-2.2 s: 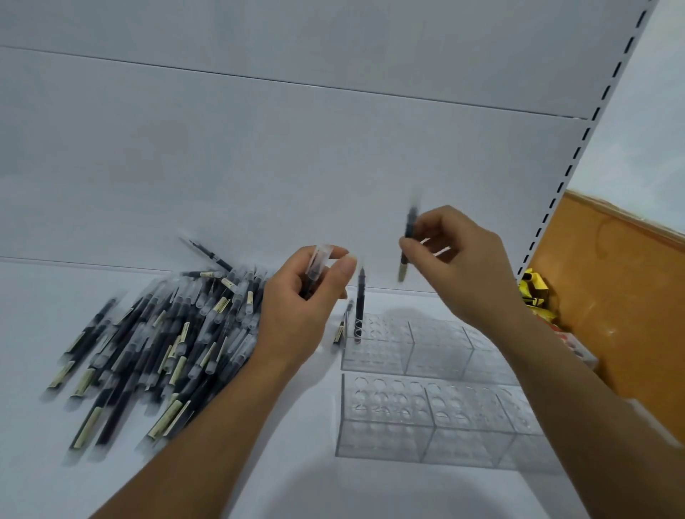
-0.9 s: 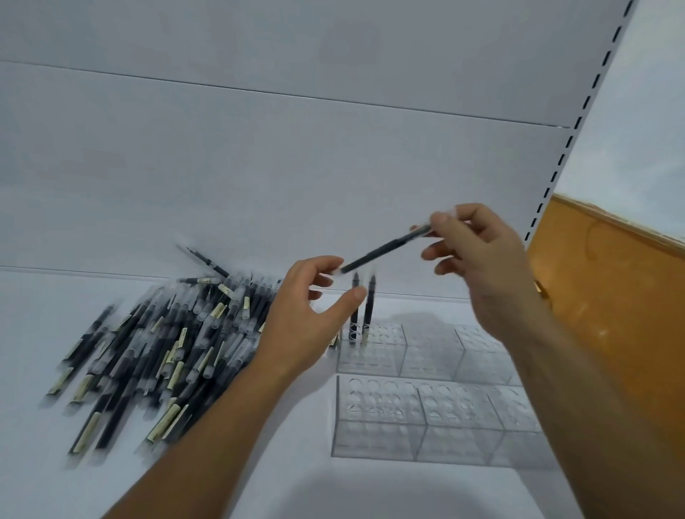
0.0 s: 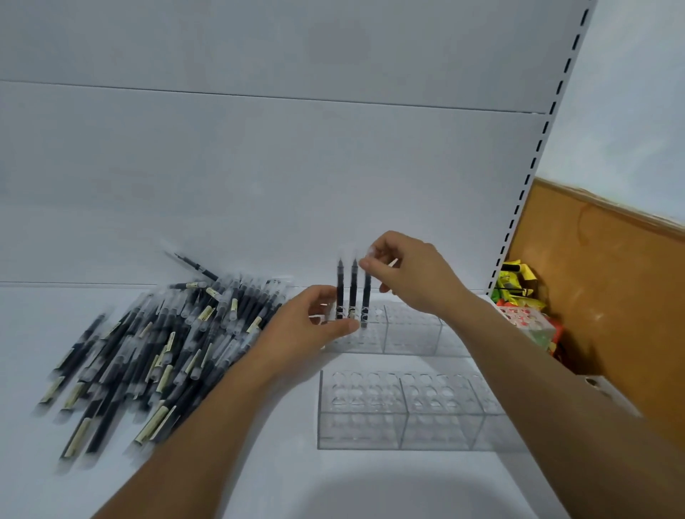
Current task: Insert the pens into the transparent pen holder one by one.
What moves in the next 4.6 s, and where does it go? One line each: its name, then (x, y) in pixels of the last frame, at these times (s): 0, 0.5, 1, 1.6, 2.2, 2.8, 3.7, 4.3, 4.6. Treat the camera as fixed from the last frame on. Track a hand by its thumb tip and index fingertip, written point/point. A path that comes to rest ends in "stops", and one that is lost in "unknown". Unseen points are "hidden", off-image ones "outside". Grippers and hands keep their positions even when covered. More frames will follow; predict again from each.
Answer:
black pen with clear cap: hidden (246, 400) (246, 400) (207, 445) (247, 411) (337, 269) (409, 241) (403, 245) (394, 257)
black pen with clear cap: hidden hidden hidden hidden hidden hidden (321, 259) (339, 279) (338, 280)
black pen with clear cap: (321, 329) (321, 329) (327, 308) (213, 284) (158, 296) (224, 278) (302, 221) (288, 233) (284, 236)
left hand: (359, 319)/(347, 292) (322, 313)/(320, 309) (309, 319)/(304, 324) (225, 302)/(227, 309) (183, 301)/(184, 307) (222, 291)/(227, 286) (318, 227)/(331, 215) (305, 234)/(307, 241) (299, 234)/(303, 240)
right hand: (358, 258)/(368, 260) (381, 306)/(385, 299) (385, 302)/(389, 293) (212, 436)/(200, 440) (249, 414)/(219, 432) (328, 269)/(323, 260) (406, 221)/(411, 213) (393, 250)/(388, 254) (391, 265)/(389, 265)

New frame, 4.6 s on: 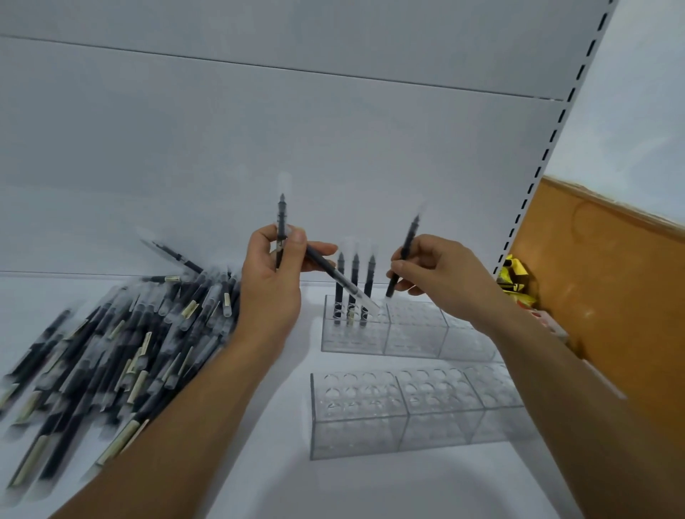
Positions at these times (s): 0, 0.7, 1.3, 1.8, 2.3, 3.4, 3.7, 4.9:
black pen with clear cap: (405, 254) (383, 281) (366, 277) stops
black pen with clear cap: (339, 277) (344, 265) (340, 263) (339, 259) (399, 223) (380, 275) stops
black pen with clear cap: (281, 227) (280, 228) (273, 228) (269, 228) (297, 234) (326, 254) (344, 273) (393, 277)
left hand: (296, 225)/(300, 232) (299, 222)/(298, 226) (294, 221)/(293, 226) (290, 222)/(292, 230) (309, 234)/(324, 244) (335, 253)/(349, 264) (361, 272)/(366, 283) (376, 311)/(371, 285)
right hand: (395, 261)/(393, 261) (373, 285)/(387, 298) (386, 334)/(374, 296) (370, 287)/(362, 247) (437, 193)/(430, 203) (381, 245)/(398, 250) (352, 248)/(356, 265) (389, 260)/(401, 264)

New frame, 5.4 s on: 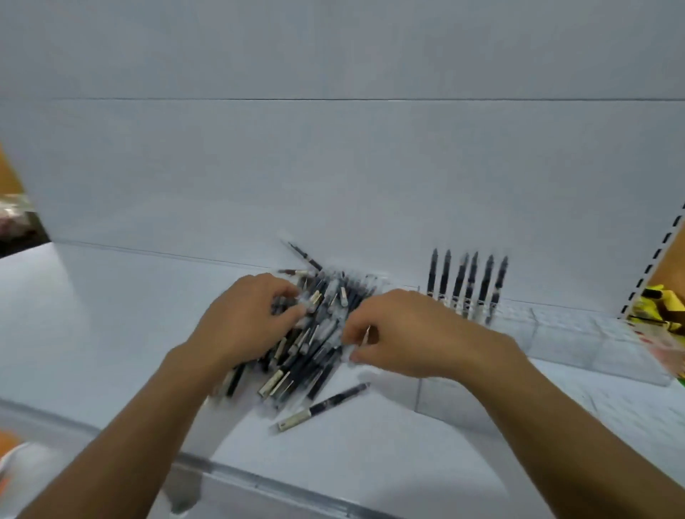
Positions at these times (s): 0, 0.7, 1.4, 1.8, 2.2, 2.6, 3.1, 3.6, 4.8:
black pen with clear cap: (321, 407) (324, 442) (369, 259) (503, 255) (555, 236) (532, 251) (514, 280) (533, 287) (533, 287)
black pen with clear cap: hidden hidden (319, 321) (354, 305) (409, 257) (449, 236) (449, 257) (473, 265) (528, 290)
black pen with clear cap: hidden hidden (312, 317) (345, 301) (400, 251) (438, 237) (439, 256) (461, 266) (466, 267)
left hand: (307, 303)/(303, 293) (304, 371)/(279, 366) (308, 330)/(310, 356) (344, 310)/(352, 333) (399, 268)/(416, 283) (439, 260)/(455, 269) (439, 279)/(457, 286) (460, 286)/(480, 290) (463, 290)/(479, 288)
right hand: (347, 347)/(341, 345) (344, 445)/(325, 431) (368, 281)/(375, 255) (506, 256)/(482, 244) (546, 232)/(537, 228) (525, 244)/(522, 249) (505, 278)/(511, 284) (509, 267)/(504, 272) (524, 278)/(536, 282)

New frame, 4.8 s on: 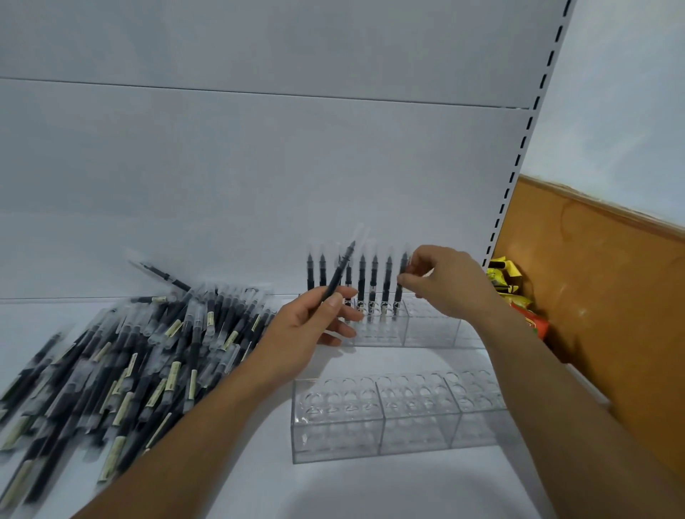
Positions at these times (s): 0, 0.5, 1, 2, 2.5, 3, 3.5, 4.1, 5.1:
black pen with clear cap: (339, 271) (352, 275) (433, 253) (417, 275) (410, 285) stops
black pen with clear cap: hidden hidden hidden hidden hidden (171, 321) (156, 305) (204, 279) (331, 236)
black pen with clear cap: hidden hidden hidden hidden hidden (94, 336) (95, 297) (201, 307) (228, 266)
left hand: (336, 296)/(354, 291) (349, 296)/(365, 291) (389, 341)/(377, 298) (334, 306)/(322, 287) (127, 339)/(102, 320) (104, 335)/(95, 322) (80, 312)/(91, 315) (213, 332)/(171, 342) (228, 275)/(224, 286)
right hand: (396, 273)/(406, 275) (358, 259)/(364, 271) (441, 229)/(446, 243) (365, 291)/(387, 305) (189, 339)/(200, 323) (182, 325)/(181, 325) (184, 304)/(197, 304) (245, 299)/(241, 304) (341, 269)/(343, 268)

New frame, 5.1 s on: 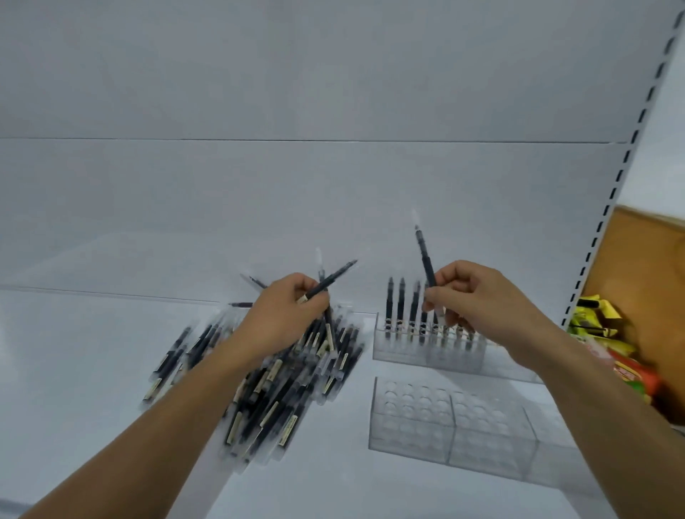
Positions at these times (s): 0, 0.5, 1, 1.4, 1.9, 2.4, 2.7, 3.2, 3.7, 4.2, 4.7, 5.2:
black pen with clear cap: (426, 260) (493, 258) (527, 275) (511, 291) (503, 306) (505, 314) stops
black pen with clear cap: (325, 305) (451, 285) (447, 302) (457, 308) (459, 312) (475, 314) (519, 295) (516, 318) stops
black pen with clear cap: (327, 281) (433, 256) (439, 277) (449, 285) (452, 288) (474, 282) (487, 294) (476, 297) (485, 303) (574, 278) (538, 305) (529, 320)
left hand: (327, 289)/(322, 298) (444, 264)/(443, 268) (447, 282)/(446, 284) (460, 292)/(462, 290) (463, 292)/(466, 291) (484, 289)/(491, 289) (497, 296)/(504, 300) (486, 298)/(492, 312) (493, 304)/(494, 324) (509, 349)/(505, 315) (509, 352)/(505, 325) (508, 346)/(507, 327)
right hand: (426, 291)/(428, 290) (484, 279)/(487, 281) (518, 282)/(516, 286) (502, 298)/(506, 298) (494, 304)/(498, 313) (511, 286)/(506, 292) (533, 270)/(525, 276) (509, 298)/(516, 308) (497, 297)/(493, 299) (584, 253)/(577, 263) (534, 285)/(539, 297) (520, 314)/(531, 311)

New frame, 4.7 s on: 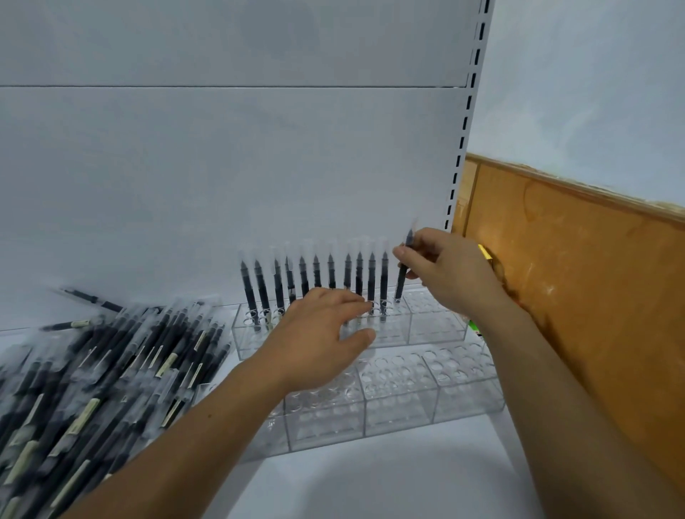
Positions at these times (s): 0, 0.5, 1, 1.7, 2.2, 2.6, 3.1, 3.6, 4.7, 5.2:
black pen with clear cap: (404, 268) (398, 285) stops
black pen with clear cap: hidden hidden hidden hidden (184, 360) (183, 296) (198, 226) (318, 207) (411, 273) (410, 282)
black pen with clear cap: hidden hidden hidden hidden (173, 368) (168, 307) (188, 240) (305, 216) (393, 254) (392, 255)
black pen with clear cap: hidden hidden hidden hidden (149, 373) (127, 349) (145, 319) (281, 233) (357, 261) (358, 260)
left hand: (375, 325)/(375, 295) (373, 319)/(375, 297) (186, 314)/(193, 303) (166, 401)/(131, 401) (153, 385)/(115, 410) (140, 343)/(125, 372) (148, 268)/(161, 286) (281, 232)/(296, 245) (364, 261)/(371, 273) (362, 261)/(369, 273)
right hand: (395, 247)/(403, 260) (386, 280)/(399, 274) (252, 317)/(265, 320) (187, 366)/(198, 369) (170, 343)/(189, 344) (181, 314)/(189, 287) (178, 250)/(183, 263) (296, 233)/(292, 236) (404, 275)/(407, 280) (404, 289)/(405, 287)

